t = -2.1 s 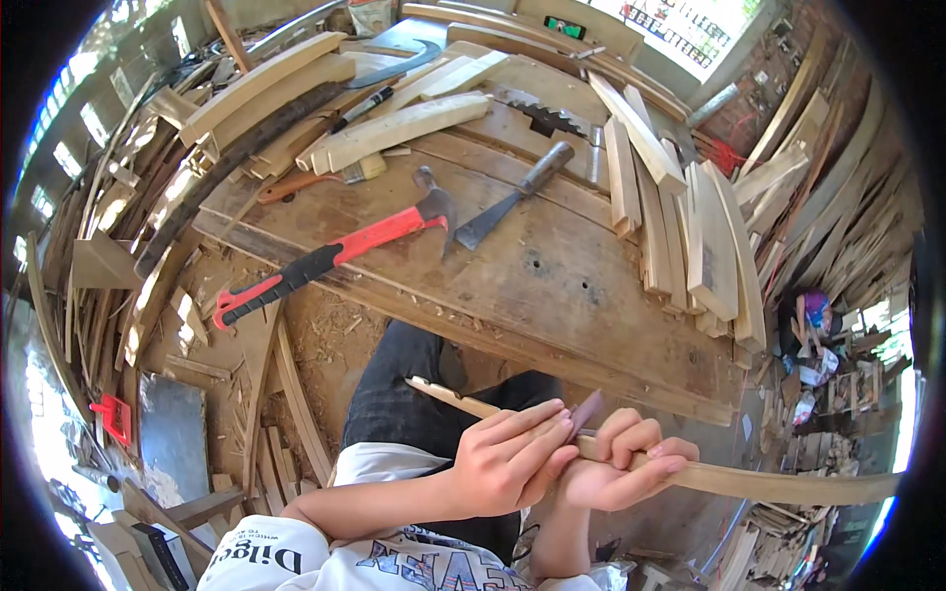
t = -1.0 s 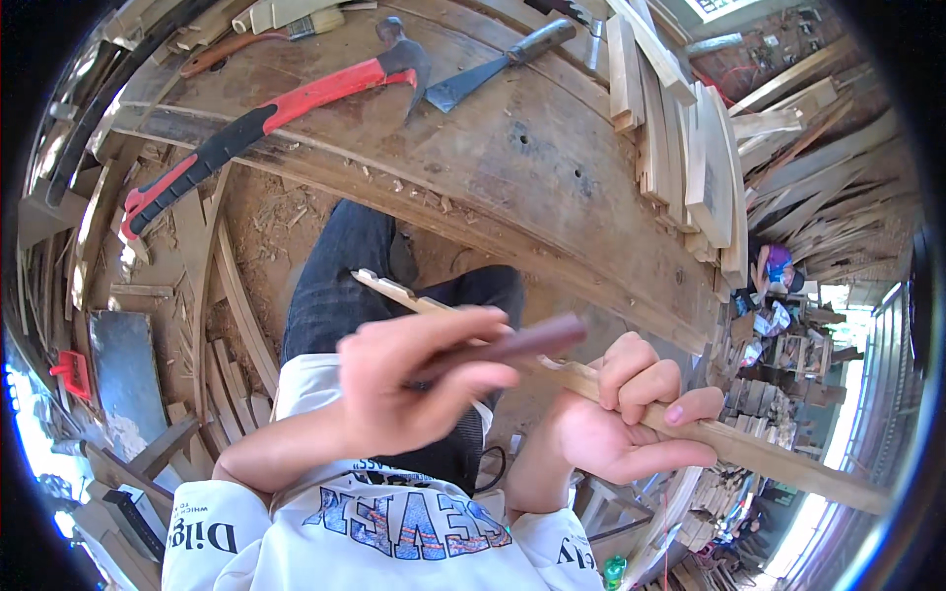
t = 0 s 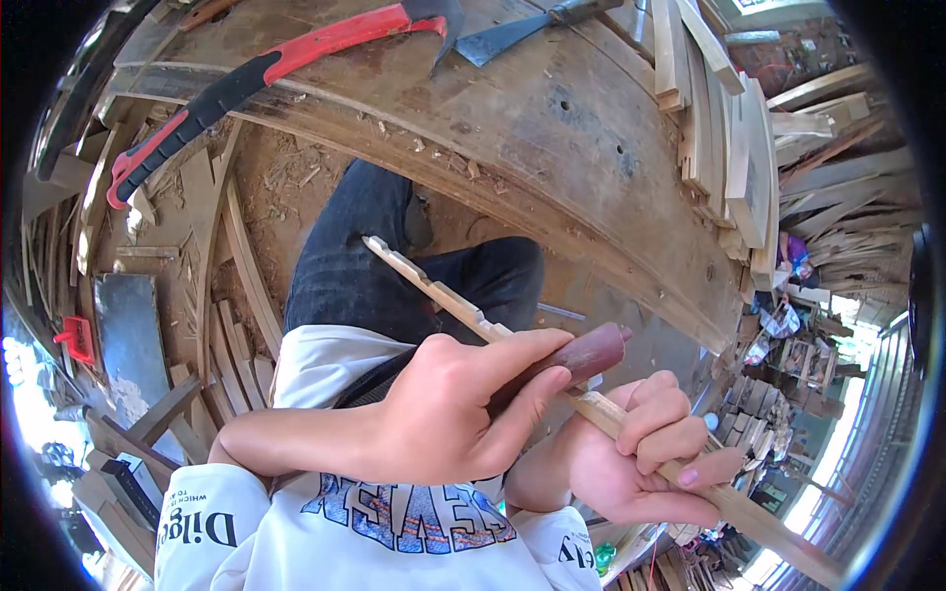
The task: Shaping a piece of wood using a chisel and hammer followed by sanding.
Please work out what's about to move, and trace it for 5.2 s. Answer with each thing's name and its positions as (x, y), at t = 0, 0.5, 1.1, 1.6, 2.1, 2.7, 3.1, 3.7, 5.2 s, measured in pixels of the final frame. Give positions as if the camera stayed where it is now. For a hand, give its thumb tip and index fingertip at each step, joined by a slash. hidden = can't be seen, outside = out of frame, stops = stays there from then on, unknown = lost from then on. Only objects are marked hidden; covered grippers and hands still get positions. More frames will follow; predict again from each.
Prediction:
long notched wooden strip: (594, 408) (596, 412) (629, 393) (623, 380) (628, 238) outside (464, 42) (525, 125) (557, 140)
maroon sandpaper roll: (562, 368) (544, 387) (359, 223) (571, 70) (532, 55) stops
wide chisel with wooden handle: (541, 21) (541, 21) (541, 21) (541, 21) (541, 21) (547, 24) (759, 59) (859, 176) (623, 9)
left hand: (551, 385)/(564, 346) (549, 400)/(563, 362) (356, 255)/(349, 198) (522, 98)/(585, 27) (406, 216)/(398, 190) (234, 272)/(223, 273) (271, 276)/(261, 262) (385, 269)/(402, 201) (359, 61)/(343, 10)
right hand: (712, 529)/(701, 471) (711, 539)/(681, 479) (777, 472)/(753, 445) (775, 466)/(750, 446) (763, 249)/(706, 250) (562, 3)/(592, 31) (796, 53)/(789, 59) (830, 118)/(817, 155) outside/(591, 43)

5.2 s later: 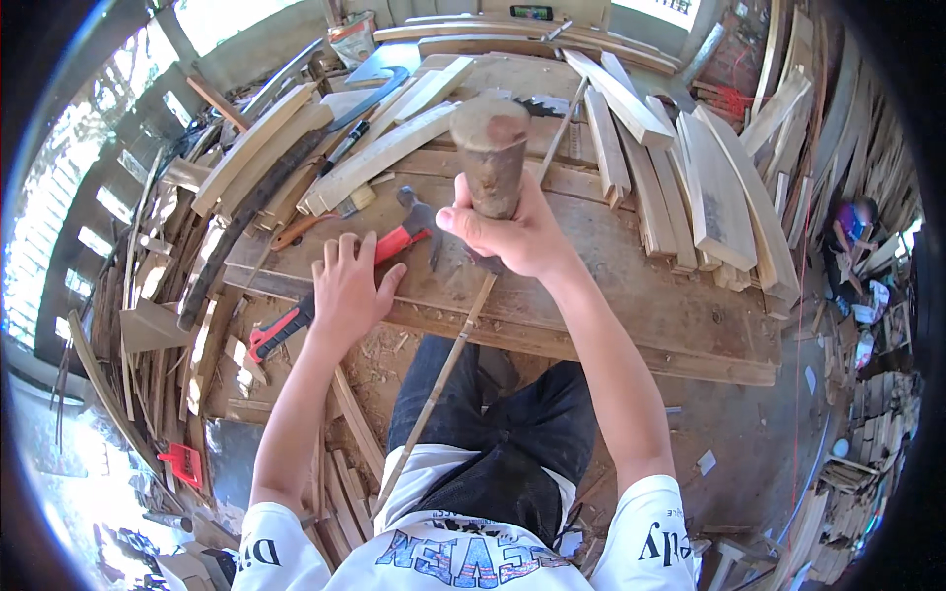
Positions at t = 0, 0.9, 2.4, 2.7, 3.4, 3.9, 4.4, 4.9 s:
long notched wooden strip: (482, 295) (482, 295) (482, 295) (482, 295) (482, 295) (495, 265) (502, 271) (455, 290)
wide chisel with wooden handle: (491, 192) (475, 195) (422, 244) (406, 353) (540, 377) (558, 325) (558, 318) (569, 313)
red and black claw hammer: (343, 278) (323, 234) (307, 295) (335, 268) (357, 252) (364, 244) stops
left hand: (393, 266)/(372, 234) (329, 189)/(344, 221) (337, 274)/(328, 276) (355, 260)/(349, 249) (409, 220)/(404, 207) (488, 274)/(473, 279) (490, 287)/(474, 281) (456, 329)/(455, 343)
right hand: (440, 219)/(473, 234) (431, 234)/(464, 241) (404, 288)/(428, 278) (406, 374)/(410, 355) (500, 377)/(535, 369) (521, 330)/(560, 323) (521, 326)/(558, 317) (533, 322)/(562, 312)

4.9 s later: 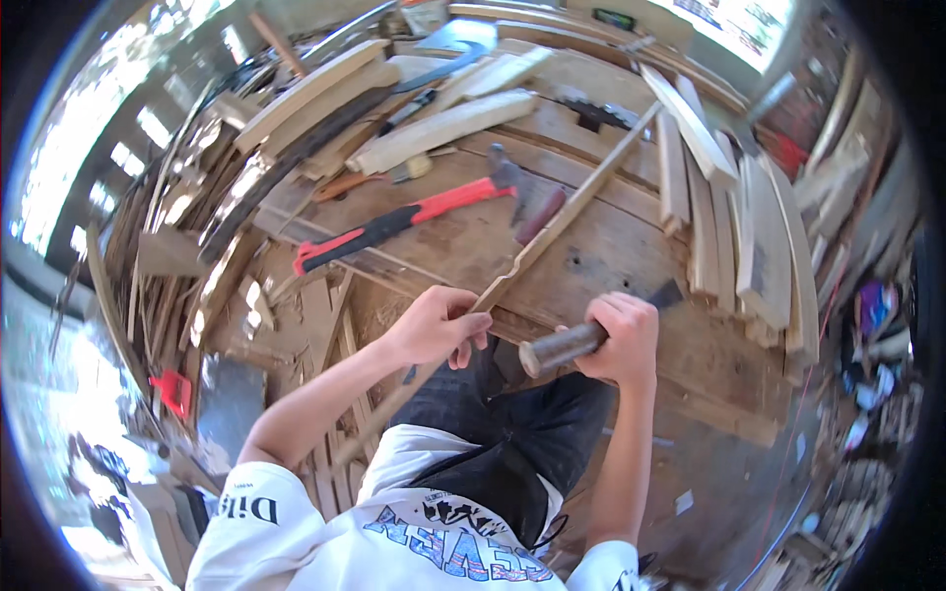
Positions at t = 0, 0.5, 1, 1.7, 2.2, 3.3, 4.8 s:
long notched wooden strip: (503, 284) (464, 297) (472, 290) (494, 285) (487, 226) (492, 274) (439, 315)
wide chisel with wooden handle: (603, 329) (609, 328) (609, 327) (608, 326) (610, 318) (721, 396) (699, 392)
left hand: (489, 321)/(484, 335) (447, 342)/(454, 351) (443, 332)/(454, 338) (454, 329)/(457, 342) (425, 313)/(419, 299) (452, 296)/(456, 275) (343, 315)/(331, 300)

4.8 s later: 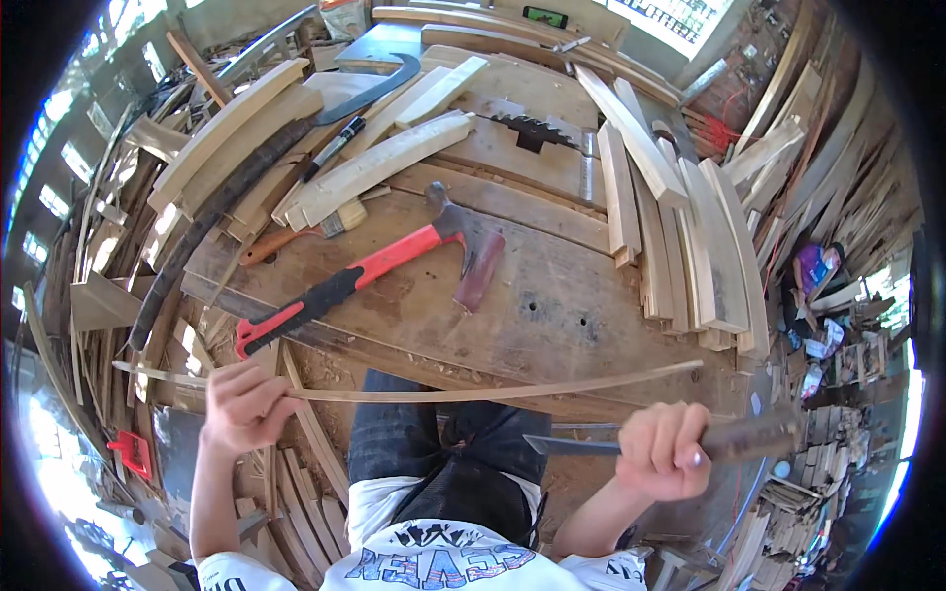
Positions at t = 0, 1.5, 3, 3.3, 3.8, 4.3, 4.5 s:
long notched wooden strip: (406, 396) (530, 371) (526, 369) (536, 368) stops
wide chisel with wooden handle: (673, 443) (704, 359) (681, 342) (677, 340) (675, 338) (657, 324) (659, 318)
red and black claw hammer: (355, 275) (355, 275) (355, 275) (355, 275) (343, 260) (856, 495) (879, 388)
left hand: (301, 399)/(285, 387) (502, 380)/(511, 362) (504, 374)/(512, 359) (501, 374)/(509, 360) (408, 240)/(384, 222) unknown
right hand: (689, 457)/(679, 455) (706, 312)/(694, 341) (678, 350)/(640, 343) (669, 332)/(639, 337) (656, 331)/(630, 333) (634, 324)/(615, 325) (630, 320)/(612, 321)

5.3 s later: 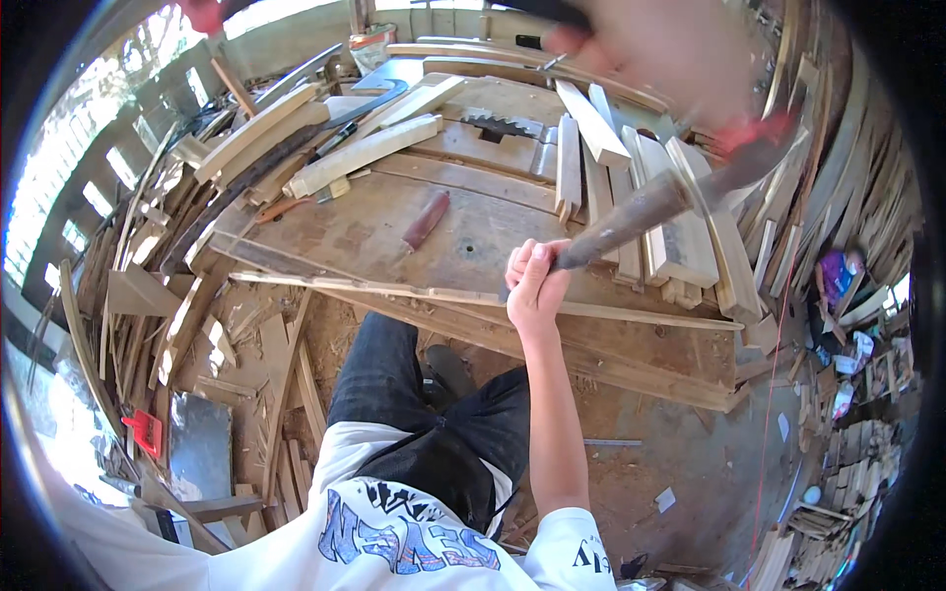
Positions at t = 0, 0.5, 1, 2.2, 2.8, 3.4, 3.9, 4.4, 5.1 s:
long notched wooden strip: (470, 297) (470, 297) (470, 297) (476, 297) (484, 293) (472, 289) (458, 287) (468, 288) (453, 286)
wide chisel with wooden handle: (579, 250) (574, 245) (580, 255) (593, 276) (592, 275) (597, 288) (580, 309) (613, 278) (428, 203)
red and black claw hammer: (599, 33) (646, 37) (439, 89) (341, 230) stops
left hand: (636, 149)/(561, 126) (645, 156)/(580, 126) (649, 64)/(597, 66) (490, 313)/(491, 302) (492, 281)/(493, 275) (448, 303)/(442, 293) stops
right hand: (529, 244)/(530, 256) (524, 237)/(527, 251) (537, 244)/(535, 259) (531, 259)/(558, 277) (558, 262)/(553, 280) (574, 271)/(542, 286) (568, 300)/(540, 325) (635, 280)/(599, 273) (430, 228)/(422, 237)

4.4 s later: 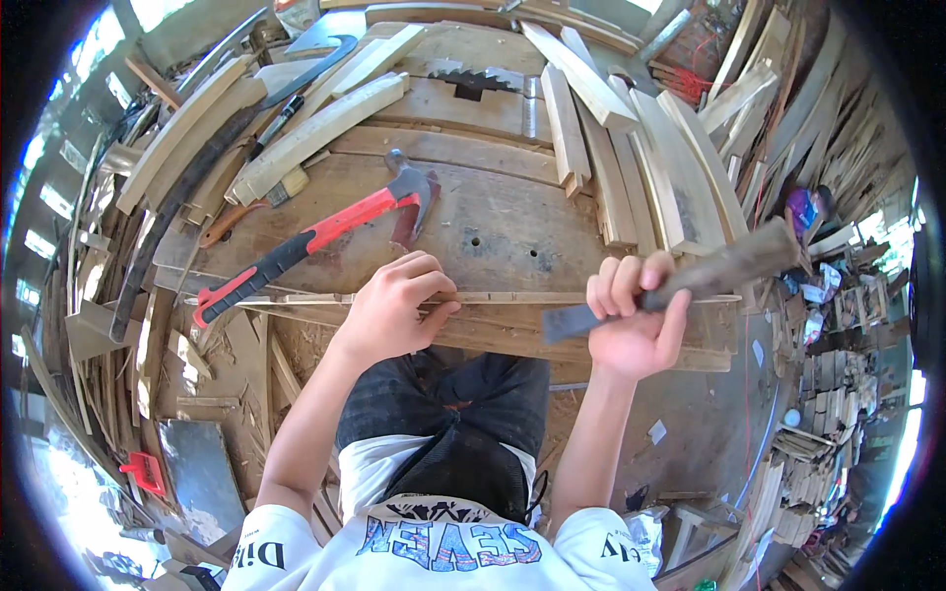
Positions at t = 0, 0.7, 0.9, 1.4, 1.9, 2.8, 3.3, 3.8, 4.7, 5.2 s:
long notched wooden strip: (488, 297) (470, 297) (474, 299) (504, 292) (497, 303) (513, 286) stops
wide chisel with wooden handle: (665, 291) (446, 215) (400, 249) (388, 269) (404, 259) (393, 264) (393, 265) (396, 247) (409, 246) (404, 244)
red and black claw hammer: (310, 239) (310, 239) (310, 239) (310, 239) (310, 239) (310, 239) (313, 234) (108, 278) (56, 431) (65, 467)
left hand: (450, 303)/(447, 296) (455, 303)/(452, 290) (451, 304)/(452, 279) (431, 326)/(431, 277) (408, 331)/(408, 296) (431, 308)/(426, 283) (342, 253)/(328, 216) (82, 243)/(122, 257) unknown
right hand: (687, 293)/(650, 285) (461, 257)/(438, 258) (415, 293)/(412, 280) (413, 310)/(435, 280) (421, 296)/(429, 274) (427, 303)/(459, 267) (427, 306)/(449, 267) (422, 291)/(452, 261) (422, 290)/(447, 263) (406, 285)/(440, 256)

